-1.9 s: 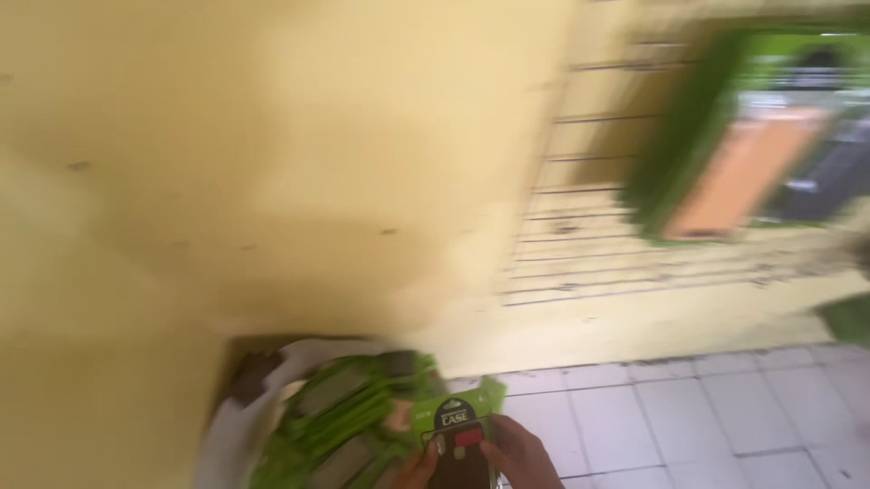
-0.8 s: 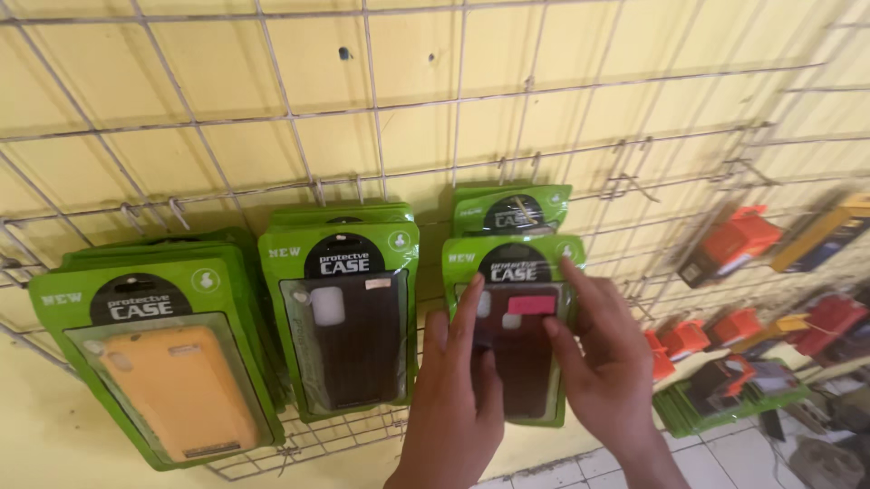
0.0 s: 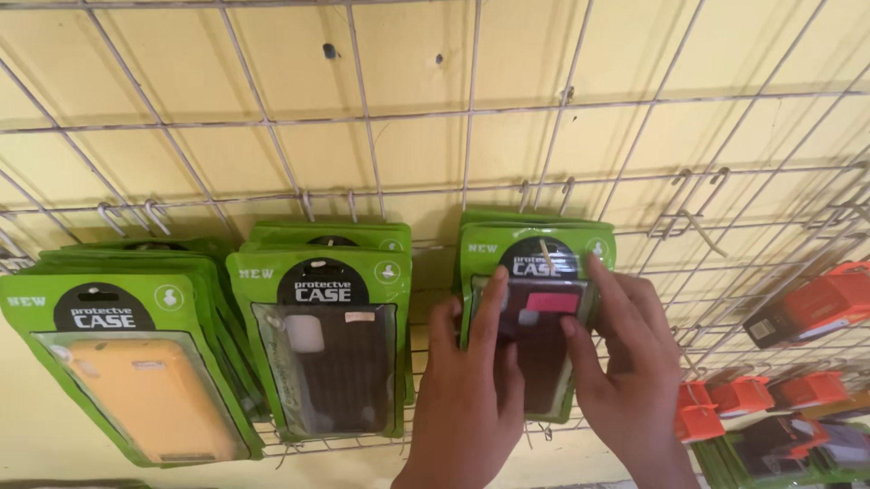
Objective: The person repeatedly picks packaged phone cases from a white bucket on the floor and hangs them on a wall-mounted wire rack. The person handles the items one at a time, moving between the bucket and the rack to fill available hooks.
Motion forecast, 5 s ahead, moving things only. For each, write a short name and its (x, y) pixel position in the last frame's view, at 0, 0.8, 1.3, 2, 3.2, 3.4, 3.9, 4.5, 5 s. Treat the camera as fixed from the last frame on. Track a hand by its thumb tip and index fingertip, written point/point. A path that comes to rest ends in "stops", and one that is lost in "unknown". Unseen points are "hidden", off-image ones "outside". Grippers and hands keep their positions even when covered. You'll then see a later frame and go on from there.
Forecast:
packaged dark phone case with pink label: (533, 333) (539, 312) (539, 312) hidden hidden hidden hidden hidden hidden
left hand: (508, 362)/(491, 280) (513, 470)/(490, 409) outside outside outside outside outside outside outside
right hand: (568, 326)/(586, 263) (558, 408)/(591, 366) outside outside outside outside outside outside outside

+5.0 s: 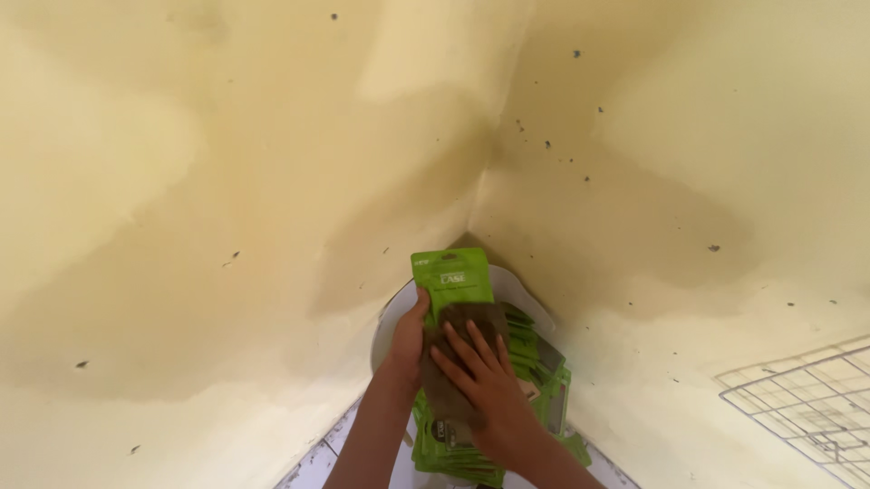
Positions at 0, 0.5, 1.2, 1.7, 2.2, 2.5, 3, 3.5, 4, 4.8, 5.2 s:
packaged pale green phone case: (457, 326) (473, 321) (463, 333) (437, 323) (471, 310) (466, 315) (497, 326) (457, 321) (445, 306) (420, 405) (431, 414)
brown wiping cloth: (465, 356) (538, 326) (533, 282) (445, 362) (552, 351) (532, 372) (471, 301) (462, 362) (525, 400) (508, 314) (478, 269)
left hand: (421, 288)/(457, 282) (460, 293)/(472, 279) (444, 311)/(451, 297) (408, 283)/(437, 276) (408, 283)/(433, 271) (406, 271)/(434, 252) (449, 282)/(483, 279) (416, 268)/(456, 270) (405, 249)/(444, 247) (398, 345)/(420, 354) (402, 365)/(421, 373)
right hand: (464, 410)/(438, 354) (526, 338)/(529, 317) (539, 266)/(522, 269) (440, 411)/(432, 348) (518, 347)/(523, 329) (542, 355)/(520, 351) (456, 330)/(473, 271) (465, 413)/(444, 342) (532, 397)/(536, 400) (501, 308)/(521, 326) (472, 295)/(463, 269)

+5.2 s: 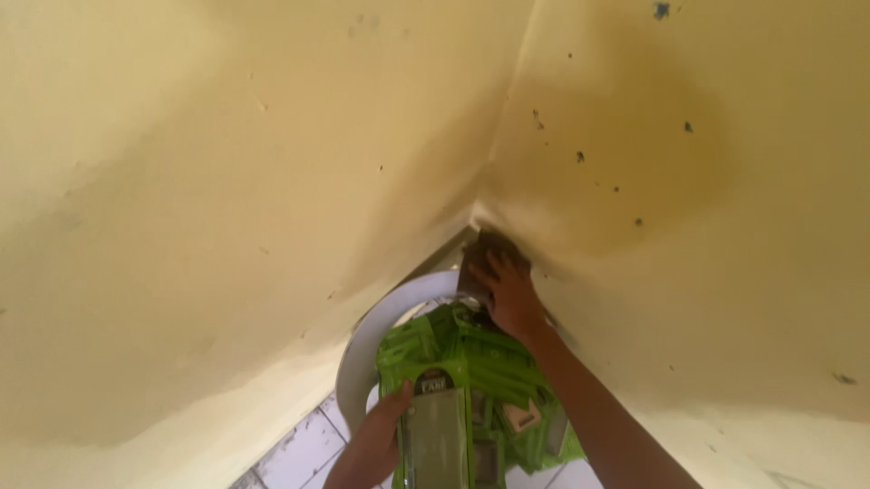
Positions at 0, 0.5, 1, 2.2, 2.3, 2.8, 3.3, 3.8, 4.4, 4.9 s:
packaged pale green phone case: (435, 437) (440, 432) outside hidden hidden outside hidden hidden hidden hidden
left hand: (404, 387)/(425, 393) (413, 385)/(434, 391) (572, 461)/(584, 466) unknown
right hand: (485, 301)/(476, 271) (492, 330)/(491, 298) outside unknown

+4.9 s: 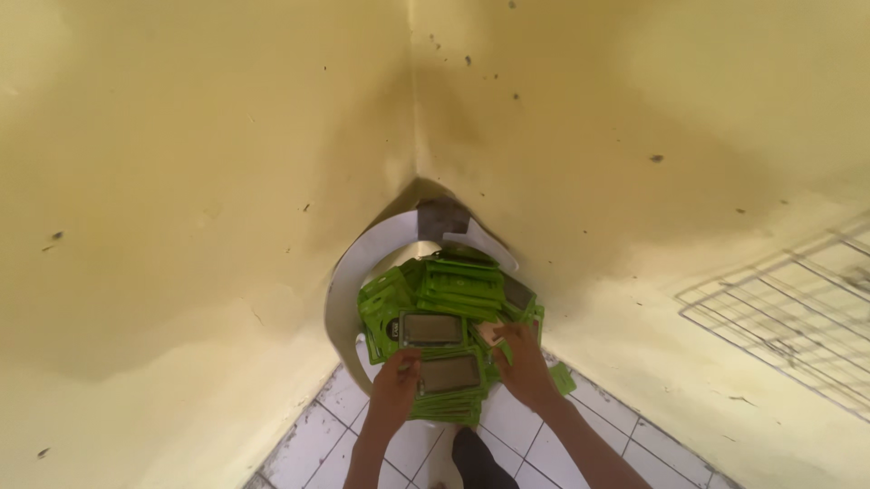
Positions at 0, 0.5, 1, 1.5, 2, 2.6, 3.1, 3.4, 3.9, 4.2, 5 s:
packaged dark gray phone case: hidden hidden hidden (450, 264) (407, 326) (406, 337) (410, 304) (410, 287) (419, 272) (471, 280) (429, 287)
brown wiping cloth: (442, 219) (442, 219) (442, 219) (442, 219) (442, 219) (429, 207) (455, 247) (416, 273) (490, 337) (535, 284) (503, 285)
left hand: (416, 365)/(419, 355) (412, 323)/(412, 312) (406, 315)/(407, 308) (418, 323)/(405, 295) (388, 338)/(390, 332) (376, 327)/(369, 336) (376, 286)/(394, 285) (374, 263)/(413, 261) (363, 232)/(409, 226) (422, 227)/(428, 219) (399, 251)/(427, 230)
right hand: (497, 352)/(497, 333) (466, 282)/(468, 260) (467, 256)/(467, 249) (458, 281)/(457, 272) (423, 280)/(423, 269) (431, 216)/(422, 190) (437, 259)/(443, 228) (402, 328)/(375, 273) (470, 346)/(479, 307) (500, 314)/(504, 287) (501, 279)/(506, 275)

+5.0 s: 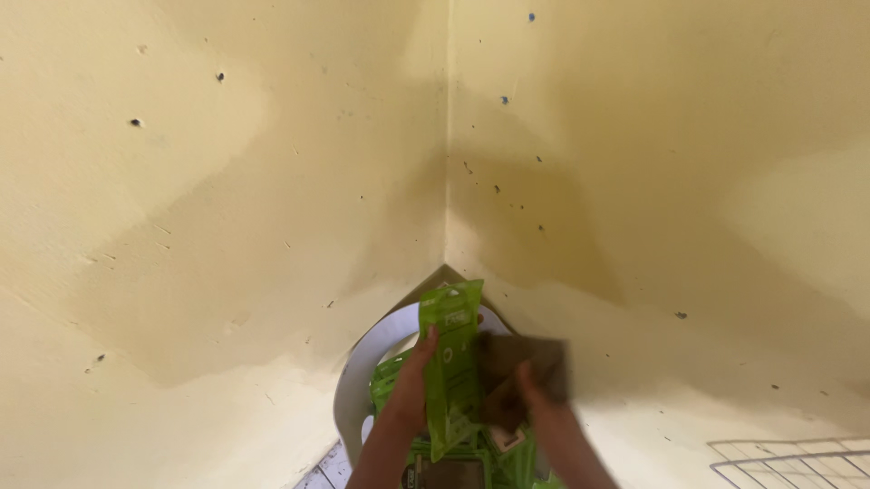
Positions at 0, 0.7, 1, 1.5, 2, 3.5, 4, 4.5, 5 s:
packaged dark gray phone case: (453, 367) (432, 321) (422, 304) (446, 350) (449, 324) (407, 456) (377, 447) (381, 454) (374, 456)
brown wiping cloth: (521, 375) (452, 388) (502, 393) (478, 293) (479, 376) (461, 299) (459, 311) (444, 293) (414, 316)
left hand: (431, 329)/(458, 312) (382, 281)/(425, 265) (377, 266)/(422, 261) (412, 284)/(449, 277) (394, 286)/(441, 283) (387, 452)/(383, 437) (377, 450)/(375, 430) (371, 451)/(369, 429) (361, 450)/(359, 442)
right hand: (520, 370)/(524, 365) (437, 453)/(418, 383) (498, 408)/(505, 369) (466, 336)/(455, 283) (467, 396)/(470, 355) (469, 348)/(452, 306) (479, 345)/(473, 313) (466, 281)/(460, 267) (439, 366)/(440, 356)

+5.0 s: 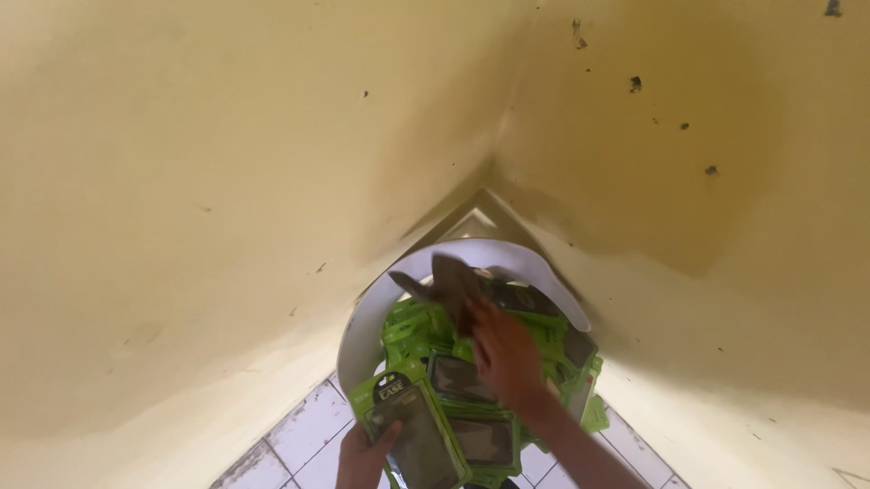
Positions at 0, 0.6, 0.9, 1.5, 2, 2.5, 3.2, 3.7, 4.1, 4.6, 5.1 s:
packaged dark gray phone case: (411, 432) (430, 488) outside outside hidden hidden hidden hidden hidden hidden hidden
brown wiping cloth: (449, 288) (493, 379) stops
left hand: (396, 427)/(392, 416) outside/(420, 470) outside outside unknown
right hand: (480, 343)/(482, 333) (502, 472)/(499, 442) outside outside unknown

